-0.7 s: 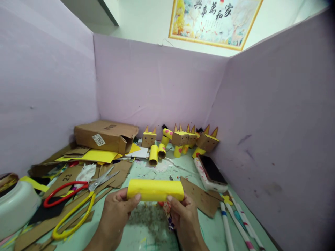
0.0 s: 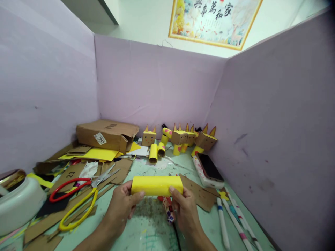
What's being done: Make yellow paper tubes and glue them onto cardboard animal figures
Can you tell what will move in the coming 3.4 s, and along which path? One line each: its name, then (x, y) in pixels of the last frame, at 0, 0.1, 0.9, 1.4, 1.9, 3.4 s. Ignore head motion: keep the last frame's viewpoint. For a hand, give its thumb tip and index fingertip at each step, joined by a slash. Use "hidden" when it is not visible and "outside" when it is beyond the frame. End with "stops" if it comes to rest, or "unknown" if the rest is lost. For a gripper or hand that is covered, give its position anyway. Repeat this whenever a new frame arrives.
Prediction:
long yellow paper tube: (157, 185) (156, 186) (152, 189) (152, 190) (150, 188) (154, 193)
left hand: (149, 192)/(148, 188) (150, 194)/(148, 190) (148, 192)/(145, 189) (148, 196)/(144, 193) (145, 192)/(143, 189) (148, 197)/(146, 196)
right hand: (170, 186)/(171, 194) (170, 186)/(172, 195) (164, 193)/(164, 201) (165, 192)/(166, 204) (169, 188)/(167, 201) (164, 195)/(167, 206)

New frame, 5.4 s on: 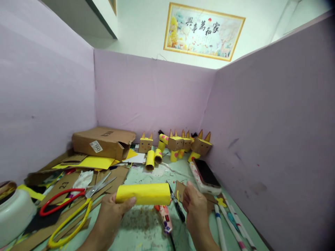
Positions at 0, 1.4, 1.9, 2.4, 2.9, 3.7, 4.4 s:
long yellow paper tube: (143, 194) (147, 198) (147, 198) (149, 199) (149, 199) (148, 200) (153, 192)
left hand: (139, 198)/(135, 195) (142, 205)/(138, 206) (142, 205)/(139, 204) (141, 205)/(140, 206) (143, 206)/(143, 203) (141, 206)/(141, 204) (139, 199)/(139, 196)

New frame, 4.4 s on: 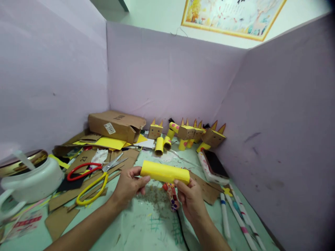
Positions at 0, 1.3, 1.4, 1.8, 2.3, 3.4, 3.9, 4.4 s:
long yellow paper tube: (165, 173) hidden hidden (146, 166) (152, 168) (160, 176) (157, 176) (152, 164)
crumpled white tissue: (99, 158) (99, 158) (96, 161) (122, 130) (191, 179) (167, 181) (170, 177) (146, 198)
right hand: (175, 179)/(176, 179) (100, 160)/(91, 154) (100, 161)/(92, 156) (128, 128)/(118, 126) (194, 176)/(191, 172) (173, 192)/(167, 185) (180, 183)/(170, 178) (170, 195)/(159, 188)

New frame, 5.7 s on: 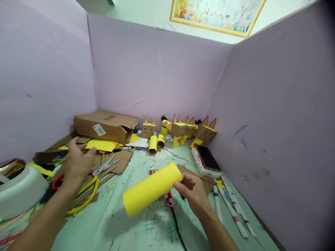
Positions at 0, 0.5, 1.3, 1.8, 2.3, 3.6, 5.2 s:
long yellow paper tube: (152, 188) (144, 183) (122, 160) (130, 166) (125, 163) (136, 176) (133, 172)
crumpled white tissue: hidden (163, 194) (164, 153) stops
cardboard animal head with pointed ears: (149, 130) (149, 130) (149, 130) (147, 129) (164, 133) (172, 178) (173, 176)
left hand: (98, 144)/(85, 138) (136, 192)/(149, 169) (124, 167)/(120, 148) (125, 177)/(127, 156) (120, 172)/(128, 151) (145, 182)/(151, 178) (123, 168)/(117, 175)
right hand: (174, 182)/(173, 184) (153, 188)/(153, 183) unknown

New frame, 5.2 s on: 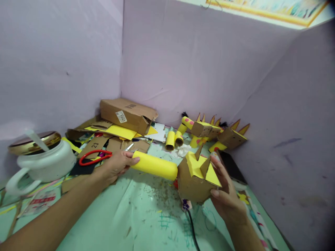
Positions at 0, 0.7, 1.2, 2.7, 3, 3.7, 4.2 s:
long yellow paper tube: (154, 165) (161, 167) (159, 170) stops
cardboard animal head with pointed ears: (198, 178) (199, 178) (195, 178) (192, 179) (195, 179) (211, 181) (214, 181)
left hand: (145, 159)/(138, 164) (148, 165)/(143, 172) (148, 165)/(147, 170) (147, 165)/(149, 165) (147, 164)/(147, 166) (149, 168)/(145, 168) (150, 166)/(145, 169)
right hand: (213, 187)/(212, 159) (214, 187)/(215, 159) (216, 189)/(214, 161) (204, 185)/(205, 160) (203, 184)/(205, 160) (204, 184)/(208, 159) (205, 185)/(210, 157)

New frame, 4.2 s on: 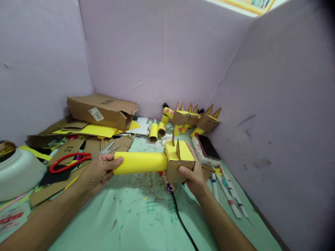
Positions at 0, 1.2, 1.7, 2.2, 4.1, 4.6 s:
long yellow paper tube: (140, 162) (141, 163) (136, 161) (123, 157) (134, 159) (136, 161)
cardboard animal head with pointed ears: (179, 162) (180, 162) (173, 162) (162, 160) hidden hidden
left hand: (128, 160)/(124, 164) (128, 160)/(127, 164) (123, 157)/(121, 159) (119, 154)/(108, 156) (118, 160)/(114, 169) (120, 163)/(120, 169)
right hand: (181, 167)/(186, 142) (183, 169)/(187, 143) (179, 173)/(183, 143) (167, 187)/(174, 143) unknown

